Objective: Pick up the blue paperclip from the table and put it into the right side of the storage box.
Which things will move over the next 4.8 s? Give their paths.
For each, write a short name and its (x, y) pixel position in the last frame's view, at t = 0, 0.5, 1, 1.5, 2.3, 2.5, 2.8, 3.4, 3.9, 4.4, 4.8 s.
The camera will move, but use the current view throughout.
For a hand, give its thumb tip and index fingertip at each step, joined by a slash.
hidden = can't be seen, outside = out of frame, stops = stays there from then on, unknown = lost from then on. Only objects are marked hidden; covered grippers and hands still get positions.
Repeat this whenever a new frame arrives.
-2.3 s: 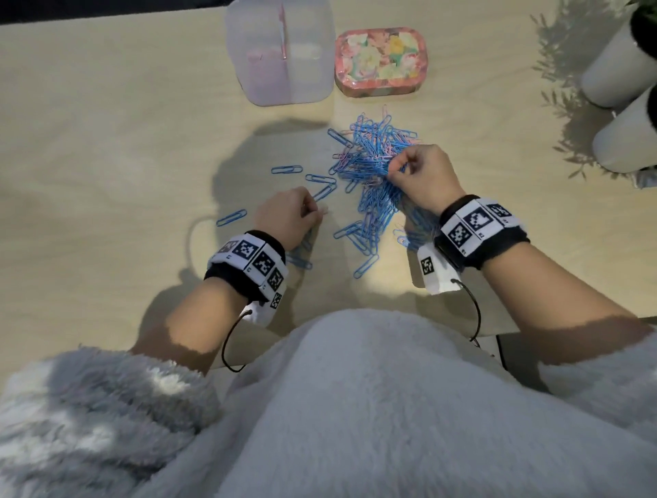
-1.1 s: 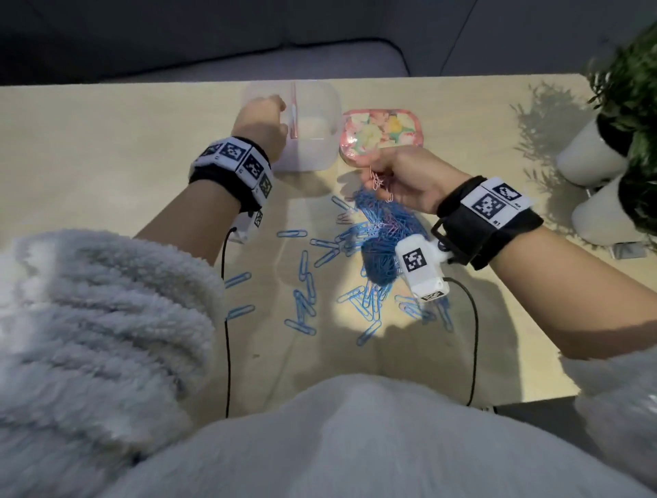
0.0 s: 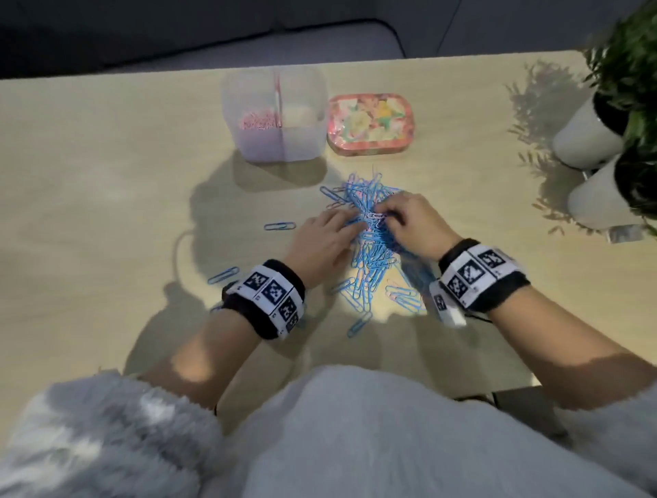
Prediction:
pile of blue and pink paperclips: (370, 236) (368, 257) (362, 261) stops
bunch of pink paperclips: hidden hidden (367, 200) (367, 200) (367, 200) (367, 200) (367, 200) (369, 198) (356, 191) (349, 196) (323, 103)
left hand: (348, 257)/(353, 246) (342, 238)/(342, 221) (346, 213)/(343, 212) (344, 183)/(343, 179) (320, 201)/(317, 198) (297, 191)/(298, 189) (326, 192)/(324, 175) (359, 209)/(352, 193) (351, 209)/(342, 193) (332, 196)/(336, 192) (330, 196)/(327, 194)
right hand: (392, 220)/(376, 217) (402, 192)/(381, 186) (402, 197)/(388, 197) (394, 193)/(388, 192) (352, 191)/(353, 188) (381, 176)/(378, 179) (398, 172)/(393, 172) (378, 210)/(380, 193) (360, 212)/(365, 189) (362, 197)/(364, 195) (331, 113)/(334, 116)

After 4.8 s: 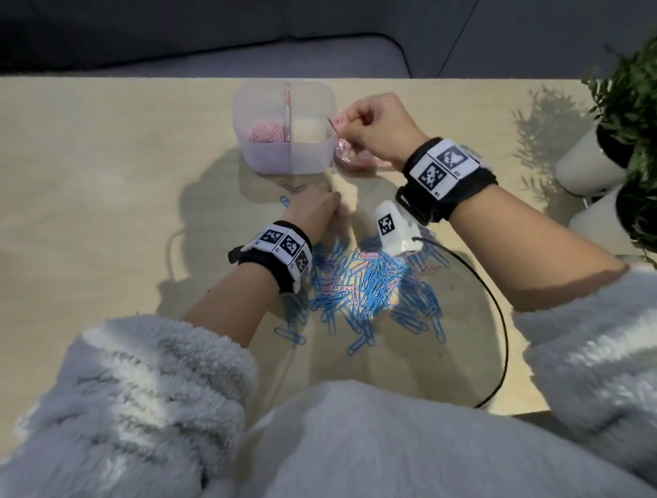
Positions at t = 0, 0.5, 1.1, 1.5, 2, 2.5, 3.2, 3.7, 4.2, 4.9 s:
bunch of pink paperclips: (338, 125) (269, 122) hidden hidden hidden hidden hidden hidden hidden hidden
left hand: (335, 211)/(331, 209) (315, 209)/(314, 207) (265, 111)/(261, 105) (328, 224)/(329, 209) (319, 220)/(321, 217) (265, 179)/(276, 188) (299, 186)/(290, 188) (263, 99)/(256, 99) (264, 188)/(273, 181) (383, 319)/(393, 287)
right hand: (341, 130)/(345, 135) (274, 102)/(268, 104) (402, 196)/(395, 196) (375, 222)/(381, 221) (383, 222)/(375, 221) (332, 229)/(337, 228) (325, 231)/(324, 232) (345, 148)/(339, 157) (270, 99)/(268, 97) (430, 252)/(432, 243)

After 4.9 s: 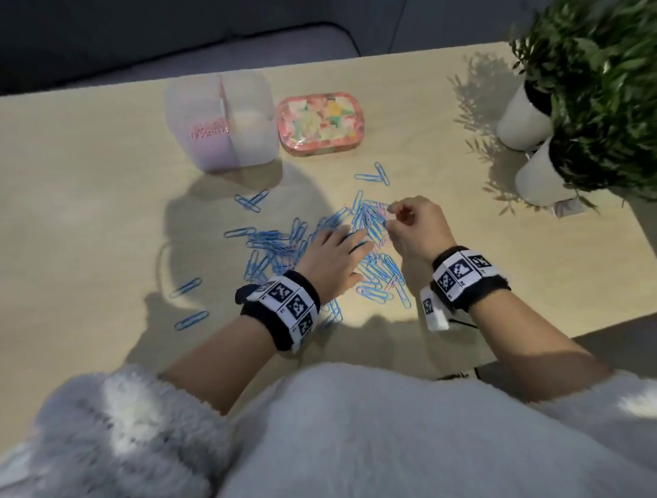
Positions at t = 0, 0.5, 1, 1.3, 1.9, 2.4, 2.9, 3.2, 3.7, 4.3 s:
pile of blue and pink paperclips: (326, 252) (341, 268) (344, 278) stops
blue paperclip: (388, 208) (421, 216) (409, 219) (387, 214) (389, 206) (395, 206) (383, 205) (387, 205) (390, 198) (399, 199)
pink paperclip: hidden (412, 223) (399, 222) (379, 218) (362, 215) (369, 216) (366, 208) (369, 209) (369, 210) (375, 201)
left hand: (350, 297)/(356, 264) (353, 228)/(366, 223) (383, 227)/(386, 199) (378, 224)/(384, 228) (350, 216)/(356, 222) (363, 216)/(368, 228) (363, 195)/(365, 208) (358, 203)/(364, 194) (361, 207)/(372, 198) (368, 200)/(372, 194)
right hand: (387, 225)/(388, 216) (423, 222)/(425, 221) (411, 221)/(406, 217) (392, 219)/(386, 212) (380, 210)/(372, 210) (379, 213)/(385, 211) (367, 207)/(366, 208) (377, 208)/(372, 208) (385, 200)/(372, 195) (388, 204)/(384, 202)

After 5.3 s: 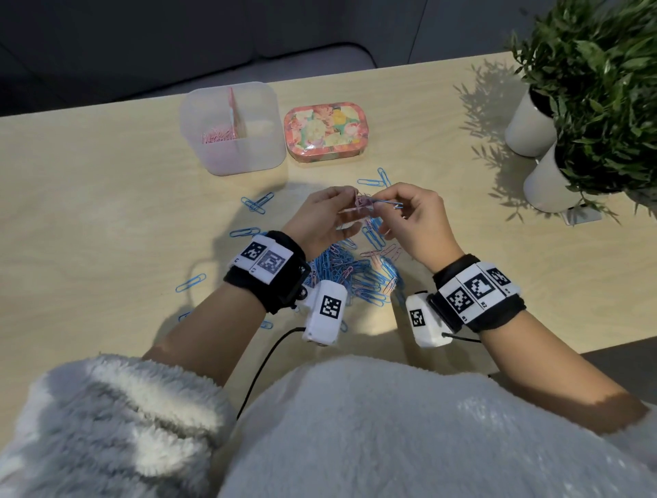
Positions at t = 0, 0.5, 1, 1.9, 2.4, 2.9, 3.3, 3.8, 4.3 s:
blue paperclip: (385, 202) (402, 202) (391, 197) (390, 201) (386, 198) (382, 206) (378, 202) (384, 188) (382, 197)
pink paperclip: (362, 201) (385, 205) (375, 198) (376, 201) (375, 205) (369, 210) (369, 200) hidden hidden
left hand: (353, 186)/(359, 194) (356, 198)/(362, 197) (368, 191)/(373, 201) (371, 201)/(376, 193) (371, 207)/(372, 202) (357, 203)/(368, 205) (363, 186)/(368, 189) (375, 197)/(375, 209) (373, 210)/(373, 218)
right hand: (377, 204)/(371, 203) (388, 203)/(382, 204) (380, 196)/(379, 198) (384, 199)/(374, 201) (387, 195)/(379, 195) (390, 200)/(376, 200) (390, 197)/(376, 203) (394, 185)/(380, 186) (388, 197)/(376, 194)

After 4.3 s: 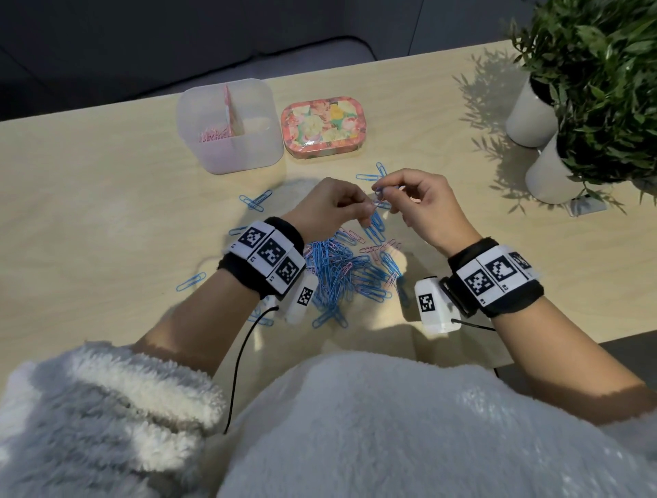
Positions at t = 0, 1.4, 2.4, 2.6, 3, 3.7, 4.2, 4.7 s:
few pink paperclips: hidden hidden hidden (417, 222) (391, 196) (450, 230) (438, 230) (434, 236)
left hand: (370, 205)/(371, 214) (336, 191)/(330, 208) (370, 217)/(368, 227) (367, 230)/(368, 234) (375, 251)/(372, 250) (350, 213)/(360, 223) (333, 220)/(324, 216) (350, 203)/(350, 197)
right hand: (386, 191)/(373, 189) (387, 205)/(384, 210) (408, 249)/(403, 252) (427, 227)/(410, 232) (384, 205)/(385, 206) (444, 219)/(445, 237) (419, 247)/(432, 247) (424, 243)/(429, 248)

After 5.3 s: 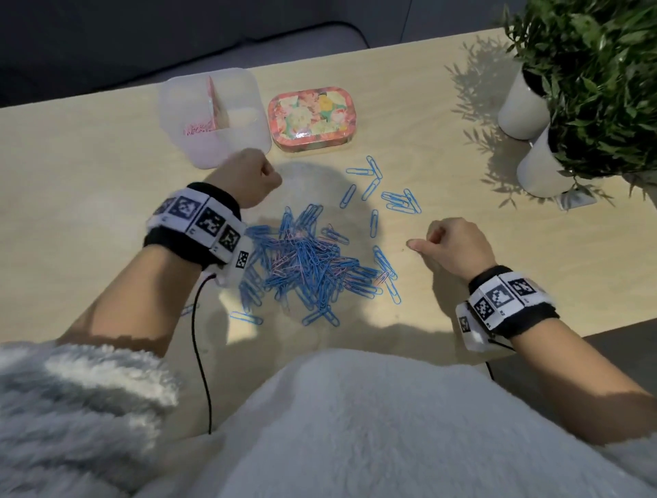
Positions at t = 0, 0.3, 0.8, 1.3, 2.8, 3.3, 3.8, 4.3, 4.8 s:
pile of blue and pink paperclips: (313, 263) (313, 263) (313, 263) (313, 263) (293, 251) (287, 253) (281, 260) stops
few pink paperclips: (421, 238) (419, 241) (295, 138) (189, 97) hidden hidden hidden hidden hidden
left hand: (276, 172)/(267, 186) (185, 109)/(179, 127) (169, 98)/(179, 107) (187, 224)/(198, 208) (331, 304)/(325, 295) (315, 291)/(310, 286) (357, 281)/(357, 276) (308, 251)/(308, 263) (326, 275)/(323, 269)
right hand: (412, 244)/(429, 251) (405, 246)/(418, 252) (291, 132)/(279, 134) (181, 90)/(177, 92) (384, 260)/(378, 262) (397, 284)/(405, 287) (388, 275)/(384, 274) (356, 291)/(361, 293) (355, 243)/(359, 248)

